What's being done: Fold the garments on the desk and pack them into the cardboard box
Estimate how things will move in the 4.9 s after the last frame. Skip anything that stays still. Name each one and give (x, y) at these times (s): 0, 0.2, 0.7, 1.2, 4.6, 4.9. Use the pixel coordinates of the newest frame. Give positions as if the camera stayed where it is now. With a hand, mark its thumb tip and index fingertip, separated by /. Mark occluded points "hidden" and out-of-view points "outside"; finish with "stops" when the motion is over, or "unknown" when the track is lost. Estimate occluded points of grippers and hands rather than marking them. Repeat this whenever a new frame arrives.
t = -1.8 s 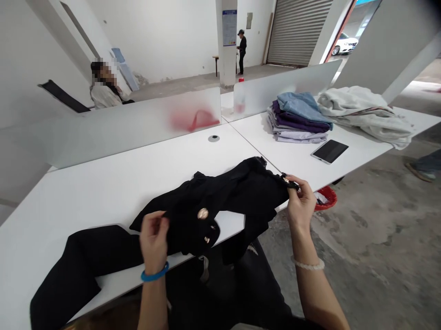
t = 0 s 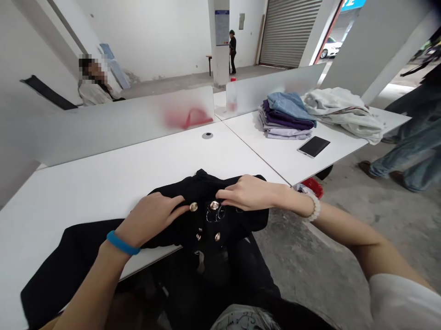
black jacket with gold buttons: (204, 215) (201, 214) (200, 219) (197, 214) (187, 187) (189, 185)
left hand: (190, 206)/(182, 208) (188, 200)/(182, 193) (197, 206)/(189, 212) (195, 197)/(189, 200) (155, 242)/(154, 240) (179, 231)/(174, 225)
right hand: (223, 207)/(225, 204) (214, 202)/(213, 199) (212, 217)/(209, 212) (212, 215)/(210, 211) (283, 163)/(270, 163) (249, 178)/(241, 177)

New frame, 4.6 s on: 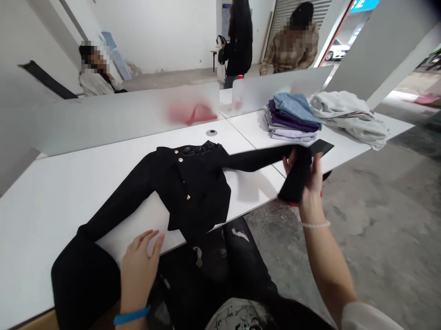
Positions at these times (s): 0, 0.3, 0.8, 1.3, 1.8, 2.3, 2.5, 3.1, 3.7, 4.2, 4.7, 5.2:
black jacket with gold buttons: (193, 183) (194, 181) (194, 179) (194, 190) (197, 194) (197, 196) (197, 199) (195, 197) (188, 199) (188, 203) (185, 207) (184, 207)
left hand: (160, 237)/(158, 234) (183, 226)/(177, 221) (195, 221)/(190, 219) (171, 249)/(160, 242) (142, 256)/(136, 241) (171, 249)/(180, 231) (175, 260)/(180, 246) (189, 203)/(177, 184) (166, 208)/(158, 191) (146, 202)/(138, 212) (145, 198)/(132, 208) (146, 182)/(142, 179)
right hand: (291, 165)/(277, 163) (255, 178)/(246, 176) (227, 206)/(222, 189) (246, 215)/(242, 201) (268, 208)/(262, 204) (252, 194)/(256, 184) (251, 197)/(253, 187) (253, 211)/(254, 195) (259, 204)/(261, 193) (249, 208)/(248, 199) (187, 257)/(198, 257) (190, 259)/(194, 263)

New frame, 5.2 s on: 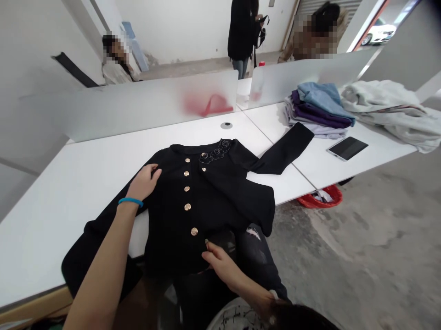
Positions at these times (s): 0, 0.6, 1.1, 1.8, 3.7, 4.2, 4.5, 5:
black jacket with gold buttons: (196, 200) (198, 197) (203, 192) (203, 199) (193, 208) (184, 208) (183, 207) (187, 206)
left hand: (160, 172)/(156, 169) (172, 152)/(173, 148) (195, 148)/(193, 152) (204, 154)/(204, 156) (186, 165)/(186, 164) (174, 168)/(173, 167) (171, 168)/(170, 167) (176, 167)/(176, 165)
right hand: (201, 252)/(204, 257) (281, 211)/(281, 208) (262, 236)/(261, 242) (247, 249)/(236, 248) (307, 183)/(307, 179) (299, 158)/(303, 156) (334, 140)/(339, 138) (240, 145)/(241, 147)

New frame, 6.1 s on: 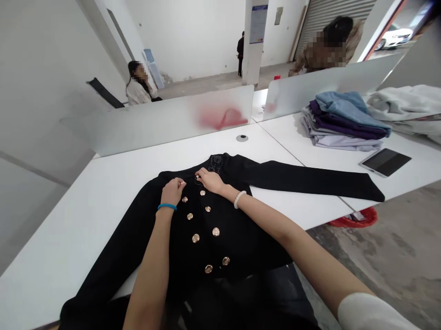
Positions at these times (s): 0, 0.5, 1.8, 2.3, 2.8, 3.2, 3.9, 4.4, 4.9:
black jacket with gold buttons: (206, 220) (208, 221) (212, 214) (212, 213) (214, 213) (213, 217) stops
left hand: (185, 182)/(185, 184) (194, 180)/(193, 180) (231, 170)/(226, 162) (229, 168)/(224, 160) (219, 158)/(223, 157) (188, 175)/(193, 171) unknown
right hand: (198, 178)/(197, 175) (199, 176)/(196, 175) (370, 193)/(395, 192) unknown

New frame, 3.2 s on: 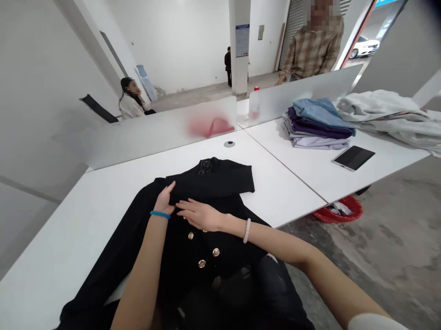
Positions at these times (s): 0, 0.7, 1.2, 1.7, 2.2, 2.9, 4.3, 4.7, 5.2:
black jacket with gold buttons: (201, 218) (201, 219) (201, 220) (202, 221) (216, 209) (221, 207) (218, 206) stops

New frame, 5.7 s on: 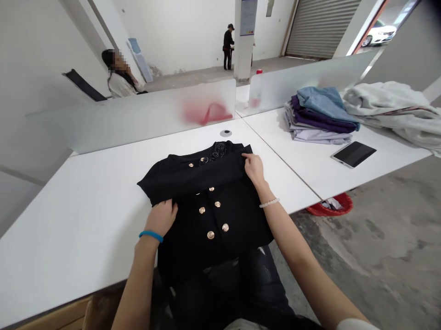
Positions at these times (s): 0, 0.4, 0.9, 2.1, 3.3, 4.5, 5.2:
black jacket with gold buttons: (209, 198) (209, 198) (208, 199) (208, 203) (202, 213) (205, 191) (204, 192)
left hand: (174, 204)/(174, 201) (182, 192)/(179, 182) (173, 211)/(173, 196) (166, 276)/(177, 258) unknown
right hand: (248, 159)/(240, 154) (226, 170)/(227, 161) (242, 175)/(235, 164) (277, 223)/(263, 215) (264, 189)/(256, 182) (228, 182)/(224, 172) (258, 214)/(250, 210)

